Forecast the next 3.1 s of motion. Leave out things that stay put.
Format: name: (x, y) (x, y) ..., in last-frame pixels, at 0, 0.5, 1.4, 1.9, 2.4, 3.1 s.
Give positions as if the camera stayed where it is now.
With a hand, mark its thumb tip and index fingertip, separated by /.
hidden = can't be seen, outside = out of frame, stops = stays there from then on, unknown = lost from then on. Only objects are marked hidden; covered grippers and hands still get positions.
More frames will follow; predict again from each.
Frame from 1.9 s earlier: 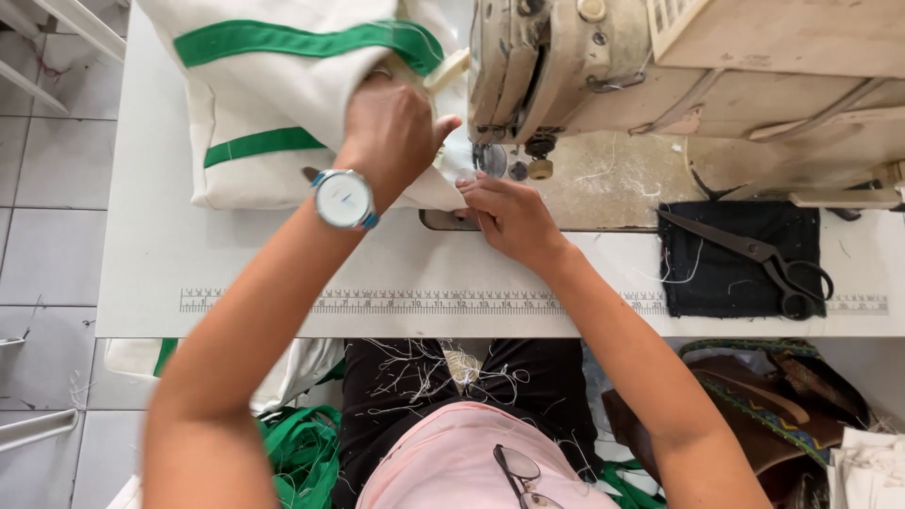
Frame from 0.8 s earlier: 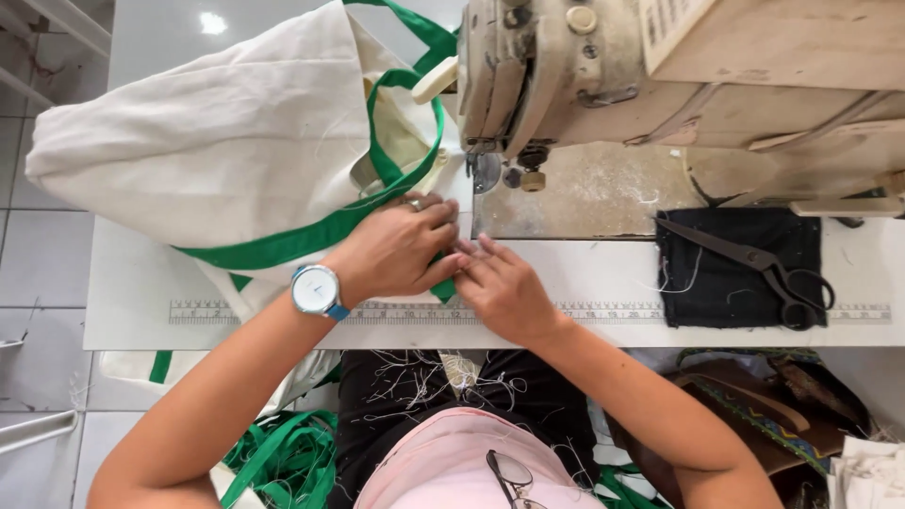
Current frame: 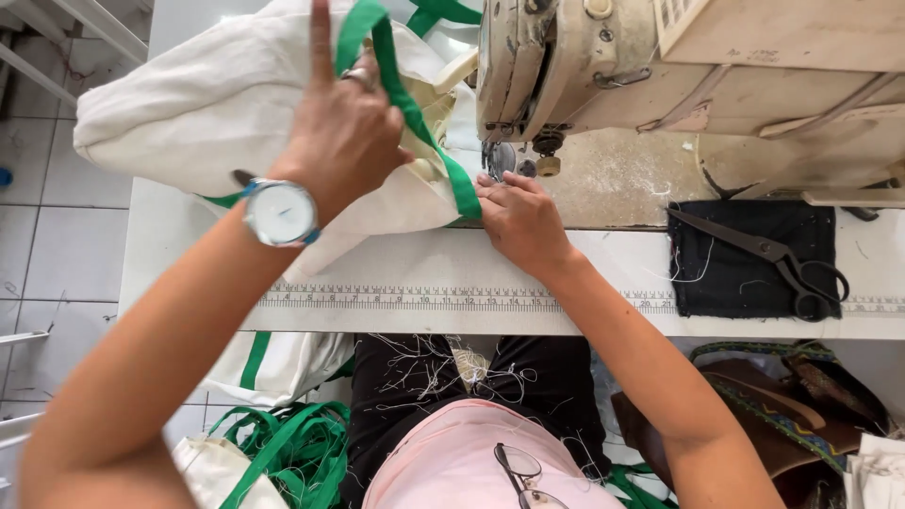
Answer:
white canvas tote bag with green handles: (262, 127) (290, 216) (272, 179) (272, 192) (274, 168) (285, 164)
left hand: (418, 163)/(369, 136) (493, 356)/(494, 347) (474, 273)/(459, 230) (493, 282)/(481, 237) (488, 235)/(468, 208) (506, 253)/(481, 188)
right hand: (493, 202)/(474, 198) (471, 236)/(464, 219) (488, 265)/(490, 251) (498, 246)/(509, 244) (493, 210)/(505, 206) (825, 197)/(830, 191)

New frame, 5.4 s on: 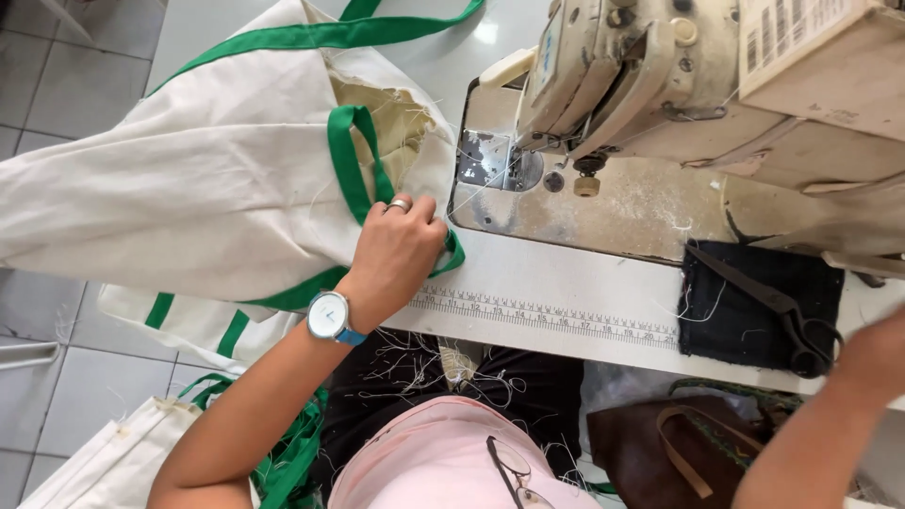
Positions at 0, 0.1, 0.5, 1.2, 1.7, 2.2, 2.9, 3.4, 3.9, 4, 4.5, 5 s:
white canvas tote bag with green handles: (219, 177) (217, 181) (213, 181) (211, 177) (211, 177) (215, 171) (204, 168) (201, 172) (204, 170) (204, 170) (204, 170) (194, 166)
large black scissors: (778, 303) (778, 303) (776, 301) (768, 307) (631, 309) (560, 273) (520, 267) (515, 284) (759, 305) (769, 297) (750, 295) (757, 289)
left hand: (427, 243)/(425, 243) (416, 235)/(422, 248) (467, 194)/(474, 179) (435, 213)/(439, 226) (441, 194)/(440, 208) (464, 181)/(468, 188) (456, 179)/(453, 179) (462, 165)/(459, 163) (476, 148)/(485, 123) (502, 176)/(499, 154) (509, 221)/(512, 223) (453, 136)/(439, 105)

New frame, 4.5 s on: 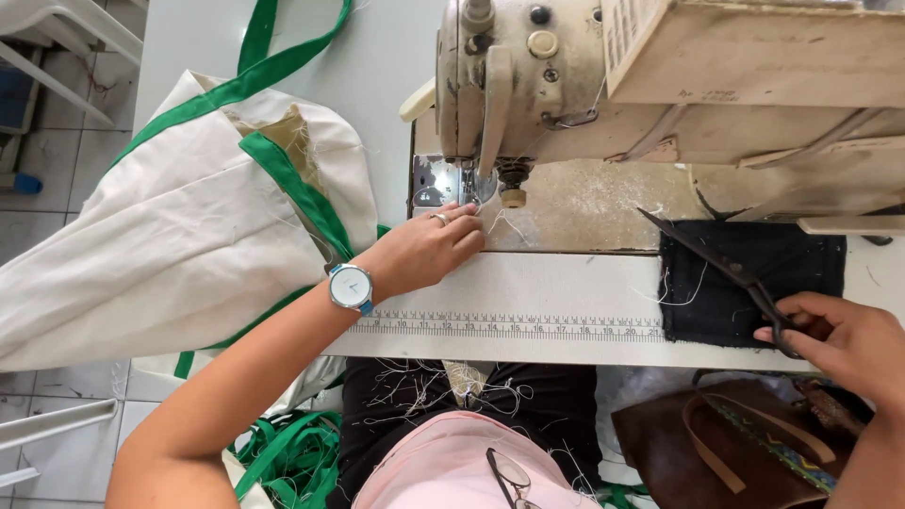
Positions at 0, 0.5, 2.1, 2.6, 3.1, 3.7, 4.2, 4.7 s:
white canvas tote bag with green handles: (184, 233) (170, 229) outside outside (159, 237) (261, 283) (248, 276) (243, 286)
left hand: (467, 238)/(472, 239) (401, 164)/(384, 137) unknown
right hand: (762, 339)/(773, 310) (793, 325)/(796, 296) (258, 245)/(220, 185) outside/(27, 333) (336, 358)/(346, 371) (215, 291)/(182, 221) (316, 113)/(305, 88) (324, 103)/(318, 108)

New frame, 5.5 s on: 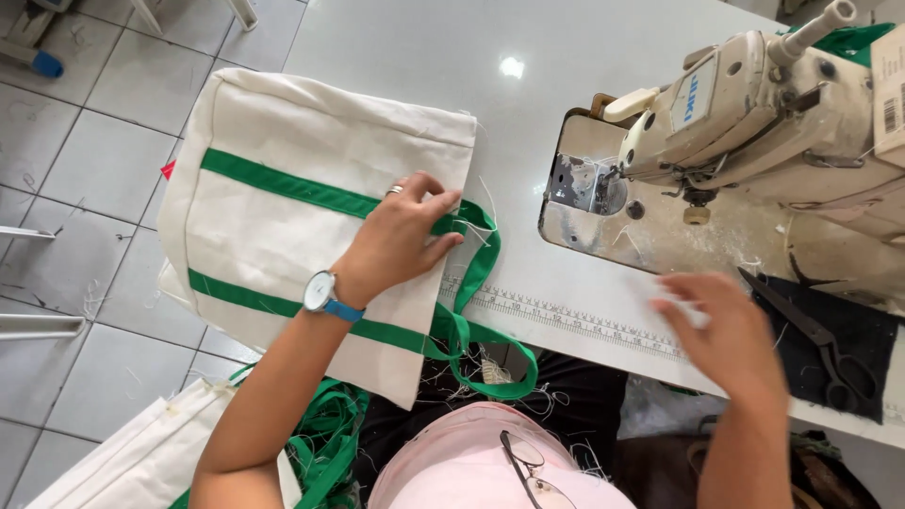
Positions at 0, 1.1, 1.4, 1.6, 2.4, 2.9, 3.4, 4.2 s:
large black scissors: (817, 335) (556, 248) (578, 248) (573, 246) (554, 238) (582, 229) (570, 250) hidden
left hand: (455, 234)/(454, 195) (448, 226)/(446, 227) (420, 213)/(423, 220) (422, 214)/(424, 223) (424, 214)/(425, 222) (459, 234)/(451, 220) (438, 212)/(437, 217) (108, 292)/(42, 287)
right hand: (656, 304)/(658, 283) (492, 244)/(518, 253) (507, 239)/(535, 240) (501, 244)/(526, 239) (479, 231)/(507, 225) (497, 200)/(528, 204) (493, 247)/(516, 243) (730, 307)/(740, 324)

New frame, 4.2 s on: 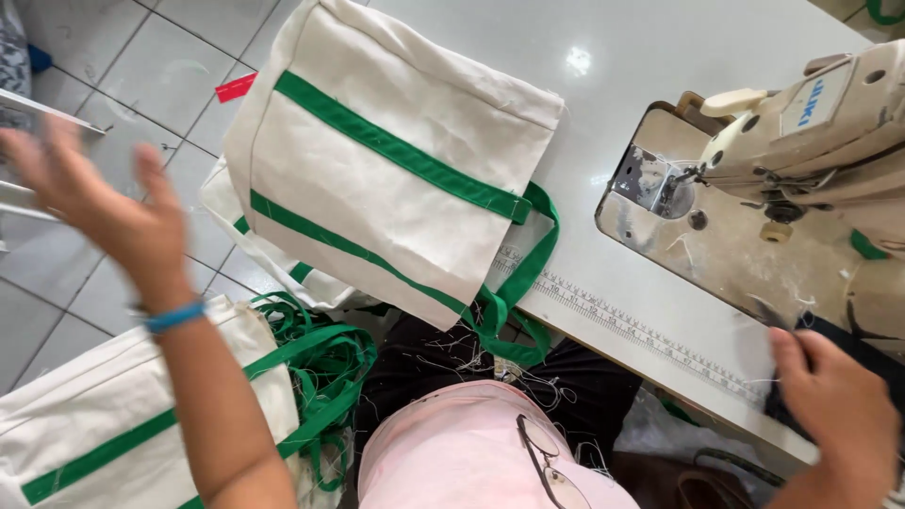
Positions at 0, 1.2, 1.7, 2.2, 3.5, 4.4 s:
white canvas tote bag with green handles: (389, 163) hidden (254, 162) (273, 178) (314, 231) (314, 231)
large black scissors: hidden (856, 361) hidden hidden (875, 403) outside
right hand: (774, 333)/(778, 353) (857, 378)/(828, 397) unknown

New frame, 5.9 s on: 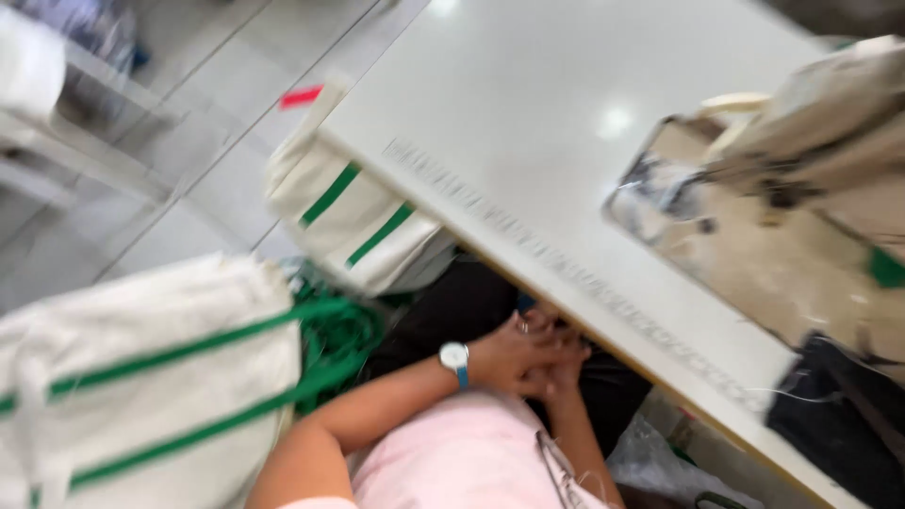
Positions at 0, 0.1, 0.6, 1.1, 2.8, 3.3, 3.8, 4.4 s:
white canvas tote bag with green handles: (149, 389) (149, 389) (146, 412) (131, 406) hidden (628, 133) (531, 86) (754, 84)
left hand: (557, 393)/(584, 352) (510, 342)/(525, 305) (185, 322)/(161, 293) (121, 304)/(119, 313) outside (521, 132)/(524, 103) (439, 105)/(441, 76) (857, 123)/(842, 94)
right hand: (591, 315)/(560, 308) (572, 320)/(542, 315) (533, 335)/(523, 336) (525, 339)/(518, 341) (547, 377)/(535, 377) (607, 387)/(590, 377) (645, 356)/(634, 347) (648, 318)/(641, 319)

